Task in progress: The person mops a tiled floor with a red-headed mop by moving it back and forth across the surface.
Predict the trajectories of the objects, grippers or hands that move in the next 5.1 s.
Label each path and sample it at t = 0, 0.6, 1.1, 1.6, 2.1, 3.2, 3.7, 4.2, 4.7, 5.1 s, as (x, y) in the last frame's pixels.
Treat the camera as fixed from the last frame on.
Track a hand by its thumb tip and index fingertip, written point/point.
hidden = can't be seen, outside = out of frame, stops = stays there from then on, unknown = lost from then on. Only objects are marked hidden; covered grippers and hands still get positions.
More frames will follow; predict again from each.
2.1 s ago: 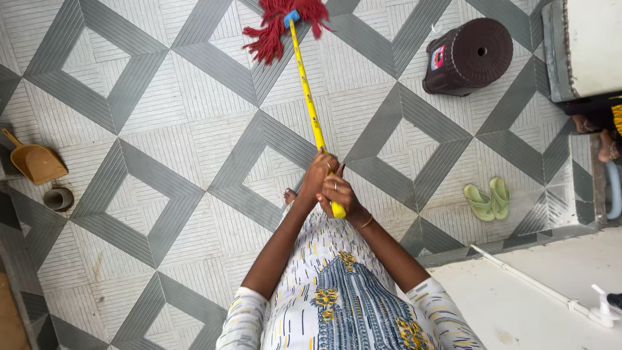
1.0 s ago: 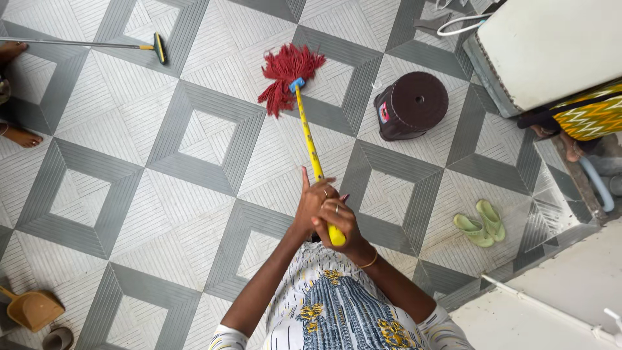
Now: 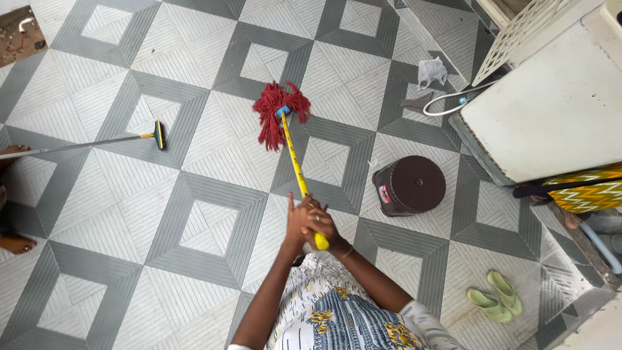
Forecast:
red string mop with yellow handle: (294, 158) (298, 114) (294, 41) (302, 22) outside outside outside outside outside outside
left hand: (325, 210)/(319, 211) (332, 169)/(330, 166) (329, 92)/(328, 90) (355, 73)/(351, 74) (302, 41)/(303, 45) outside outside outside outside outside
right hand: (302, 228)/(307, 230) (318, 164)/(322, 174) (322, 79)/(325, 85) (357, 45)/(354, 59) (298, 21)/(299, 24) outside outside outside outside outside

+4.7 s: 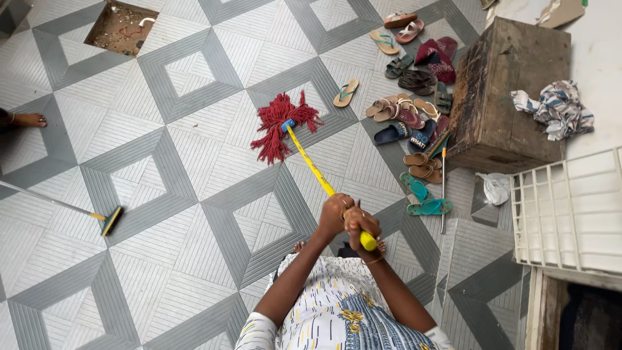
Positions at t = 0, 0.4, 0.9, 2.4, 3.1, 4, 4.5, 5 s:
red string mop with yellow handle: (314, 170) (343, 160) (333, 149) (327, 87) (357, 74) (335, 115) (320, 129) (302, 123)
left hand: (359, 209)/(350, 211) (403, 191)/(397, 187) (388, 180)/(385, 182) (384, 91)/(380, 98) (399, 62)/(398, 70) (383, 101)/(383, 108) (372, 123)/(372, 131) (347, 112)/(346, 118)
right hand: (353, 221)/(353, 227) (411, 192)/(408, 198) (392, 191)/(392, 193) (397, 93)/(400, 96) (430, 50)/(426, 59) (403, 102)/(404, 108) (390, 136)/(395, 135) (361, 122)/(366, 121)

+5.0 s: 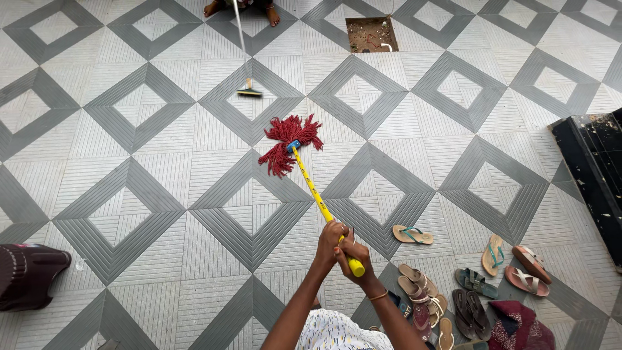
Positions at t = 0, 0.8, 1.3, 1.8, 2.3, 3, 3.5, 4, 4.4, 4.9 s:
red string mop with yellow handle: (315, 193) (361, 197) (352, 225) (359, 235) (306, 222) (314, 245) (330, 240) (379, 229) (346, 213) (386, 234)
left hand: (351, 234)/(345, 236) (405, 238)/(399, 240) (403, 252)/(399, 257) (413, 238)/(408, 246) (364, 236)/(357, 241) (384, 269)/(379, 277) (383, 253)/(379, 264) (433, 235)/(430, 242) (383, 220)/(378, 226) (438, 240)/(435, 248)
right hand: (337, 250)/(341, 255) (399, 253)/(403, 259) (413, 277)/(416, 278) (420, 255)/(413, 254) (364, 253)/(366, 256) (388, 294)/(389, 300) (388, 281)/(392, 284) (453, 252)/(455, 258) (391, 250)/(396, 247) (457, 260)/(455, 261)

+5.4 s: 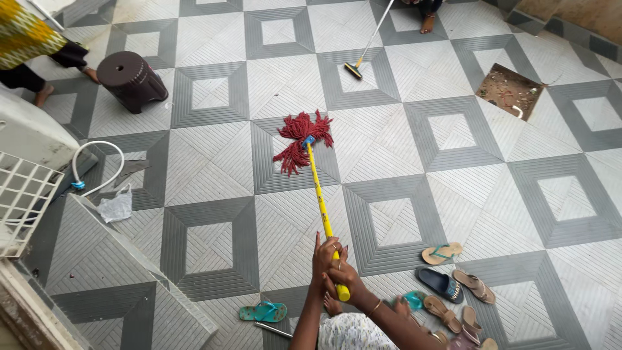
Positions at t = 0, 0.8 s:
left hand: (346, 247)/(339, 252) (360, 246)/(354, 251)
right hand: (325, 276)/(332, 280) (344, 268)/(348, 272)

